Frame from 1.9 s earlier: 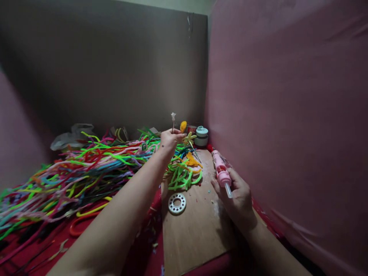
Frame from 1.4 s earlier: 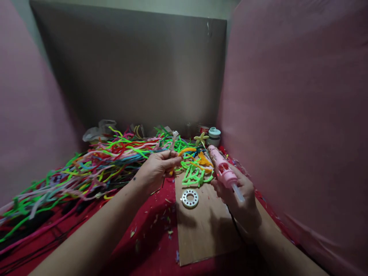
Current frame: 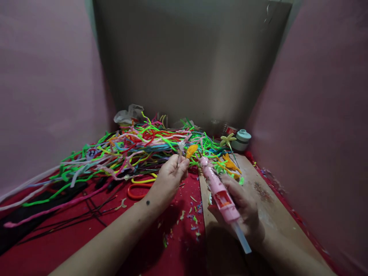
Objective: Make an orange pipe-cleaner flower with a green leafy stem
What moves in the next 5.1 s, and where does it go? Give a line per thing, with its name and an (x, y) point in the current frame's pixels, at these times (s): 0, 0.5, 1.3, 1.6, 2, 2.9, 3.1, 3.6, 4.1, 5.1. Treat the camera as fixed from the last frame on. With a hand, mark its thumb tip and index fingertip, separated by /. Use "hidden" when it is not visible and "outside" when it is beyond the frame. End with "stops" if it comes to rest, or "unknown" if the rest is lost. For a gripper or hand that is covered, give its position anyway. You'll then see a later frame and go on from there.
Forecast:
pink hot glue gun: (220, 193) (215, 200) (216, 195) (216, 195) (216, 196) (215, 197) stops
right hand: (214, 203)/(213, 192) (210, 209)/(212, 202) (211, 209)/(214, 206) (212, 208)/(213, 205) (212, 209)/(215, 208) (211, 208)/(217, 213) (211, 208)/(216, 212) (213, 208)/(214, 211) (209, 210)/(213, 211) (212, 210)/(220, 215)

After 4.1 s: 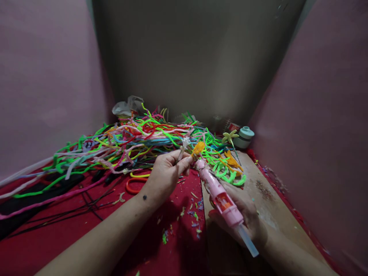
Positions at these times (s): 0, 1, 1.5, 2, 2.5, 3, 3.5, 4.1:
pink hot glue gun: (220, 197) (222, 197) (220, 198) (250, 200) (269, 201) (282, 211) stops
wire stem with white stamens: (181, 153) (181, 153) (183, 154) (177, 153) (177, 150) (179, 156) (185, 159) (191, 161)
orange pipe-cleaner petal: (199, 148) (198, 148) (200, 150) (195, 146) (200, 145) (212, 154) (217, 156) (218, 156)
left hand: (193, 158)/(194, 167) (193, 158)/(193, 168) (194, 159)/(194, 168) (192, 156)/(189, 167) (196, 158)/(193, 159) (204, 168)/(197, 169) (209, 175)/(200, 175) (210, 176)/(203, 181)
right hand: (213, 209)/(216, 210) (215, 208)/(224, 214) (215, 209)/(224, 214) unknown

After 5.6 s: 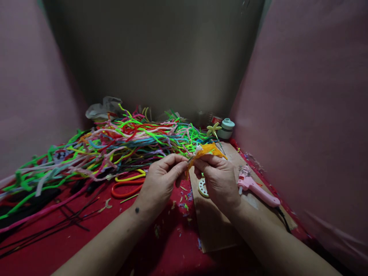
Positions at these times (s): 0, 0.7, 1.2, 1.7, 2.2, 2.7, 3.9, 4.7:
wire stem with white stamens: (190, 160) (190, 161) (191, 162) (191, 162) (194, 163) (193, 163) (182, 156) (182, 158)
orange pipe-cleaner petal: (207, 151) (207, 150) (204, 149) (203, 149) (203, 152) (201, 152) (192, 144) (191, 144)
orange pipe-cleaner petal: hidden hidden hidden hidden hidden hidden (215, 150) (203, 164)
left hand: (189, 162)/(189, 169) (191, 166)/(190, 172) (193, 168)/(196, 168) (191, 165)/(191, 173) (194, 169)/(195, 173) (193, 168)/(195, 167) (186, 161)/(184, 160) (186, 163)/(185, 160)
right hand: (194, 161)/(193, 162) (192, 163)/(196, 166) (191, 164)/(192, 162) (197, 163)/(196, 161) (205, 149)/(203, 157) (203, 148)/(203, 156) (220, 161)/(221, 163) (211, 158)/(209, 157)

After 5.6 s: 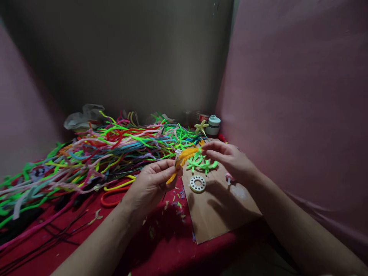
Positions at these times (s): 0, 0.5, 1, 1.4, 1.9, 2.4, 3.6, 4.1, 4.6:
pink hot glue gun: (231, 179) (237, 173) (216, 162) (176, 141) (168, 146) (173, 149) (170, 153) (170, 156) (170, 159)
wire stem with white stamens: (177, 164) (174, 160) (165, 158) (136, 149) (137, 148) (142, 147) stops
orange pipe-cleaner petal: (187, 153) (185, 147) (174, 141) (142, 127) (143, 129) (147, 131) stops
orange pipe-cleaner petal: (184, 161) (183, 155) (176, 148) (145, 136) (144, 137) (148, 139) stops
left hand: (180, 168)/(181, 168) (177, 165)/(177, 164) (169, 159)/(169, 160) (142, 147)/(143, 148) (142, 146)/(143, 150) (145, 148)/(147, 150) stops
right hand: (207, 154)/(203, 153) (240, 178)/(238, 168) unknown

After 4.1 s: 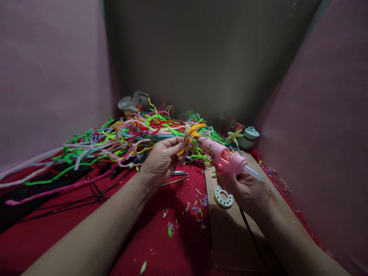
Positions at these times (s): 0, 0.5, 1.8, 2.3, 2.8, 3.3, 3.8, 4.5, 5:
pink hot glue gun: (224, 158) (223, 161) (300, 215) stops
wire stem with white stamens: (186, 141) (186, 141) (198, 151) (202, 154) (201, 152) (204, 153) (206, 154) (206, 157) (209, 161)
orange pipe-cleaner petal: (197, 126) (196, 125) (213, 134) (218, 139) (214, 139) (215, 139) (214, 140) (211, 138) (210, 140)
orange pipe-cleaner petal: (194, 134) (194, 134) (214, 142) (219, 145) (223, 149) (221, 149) (223, 153) (226, 149) (228, 149)
left hand: (190, 143)/(189, 145) (189, 141)/(189, 144) (205, 154)/(205, 154) (206, 156)/(208, 156) (204, 155)/(203, 154) (205, 158)/(206, 157) (208, 161)/(207, 161) (212, 167)/(205, 168) (215, 170)/(210, 169)
right hand: (216, 174)/(211, 161) (215, 178)/(211, 165) (229, 169)/(222, 166) (213, 154)/(214, 155) (208, 156)/(210, 156) (206, 156)/(208, 155) (206, 157)/(211, 158) (208, 160)/(211, 159) (212, 164)/(213, 168)

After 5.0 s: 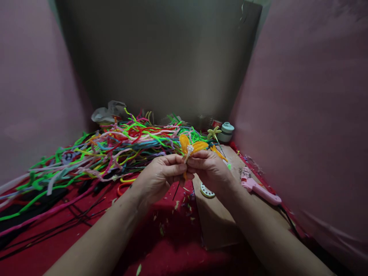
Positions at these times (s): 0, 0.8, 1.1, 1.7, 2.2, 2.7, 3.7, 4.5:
wire stem with white stamens: (185, 160) (175, 155) (176, 154) (178, 155) (183, 159) (181, 158) (178, 153) (158, 143)
orange pipe-cleaner petal: (184, 142) (171, 132) (173, 132) (175, 135) (185, 140) (182, 138) (177, 134) (149, 125)
orange pipe-cleaner petal: (200, 146) (186, 133) (187, 134) (189, 137) (197, 144) (195, 142) (190, 137) (162, 122)
orange pipe-cleaner petal: hidden (215, 152) (215, 151) (202, 156) (196, 155) (197, 150) (192, 145) (168, 131)
left hand: (191, 167)/(188, 166) (180, 154)/(178, 155) (181, 155)/(179, 155) (181, 156)/(184, 153) (188, 165)/(192, 164) (186, 161)/(188, 160) (183, 156)/(184, 155) (161, 143)/(161, 144)
right hand: (186, 162)/(189, 165) (219, 155)/(217, 153) (219, 156)/(218, 155) (207, 150)/(206, 146) (201, 150)/(200, 147) (230, 169)/(228, 165) (262, 193)/(255, 187) unknown

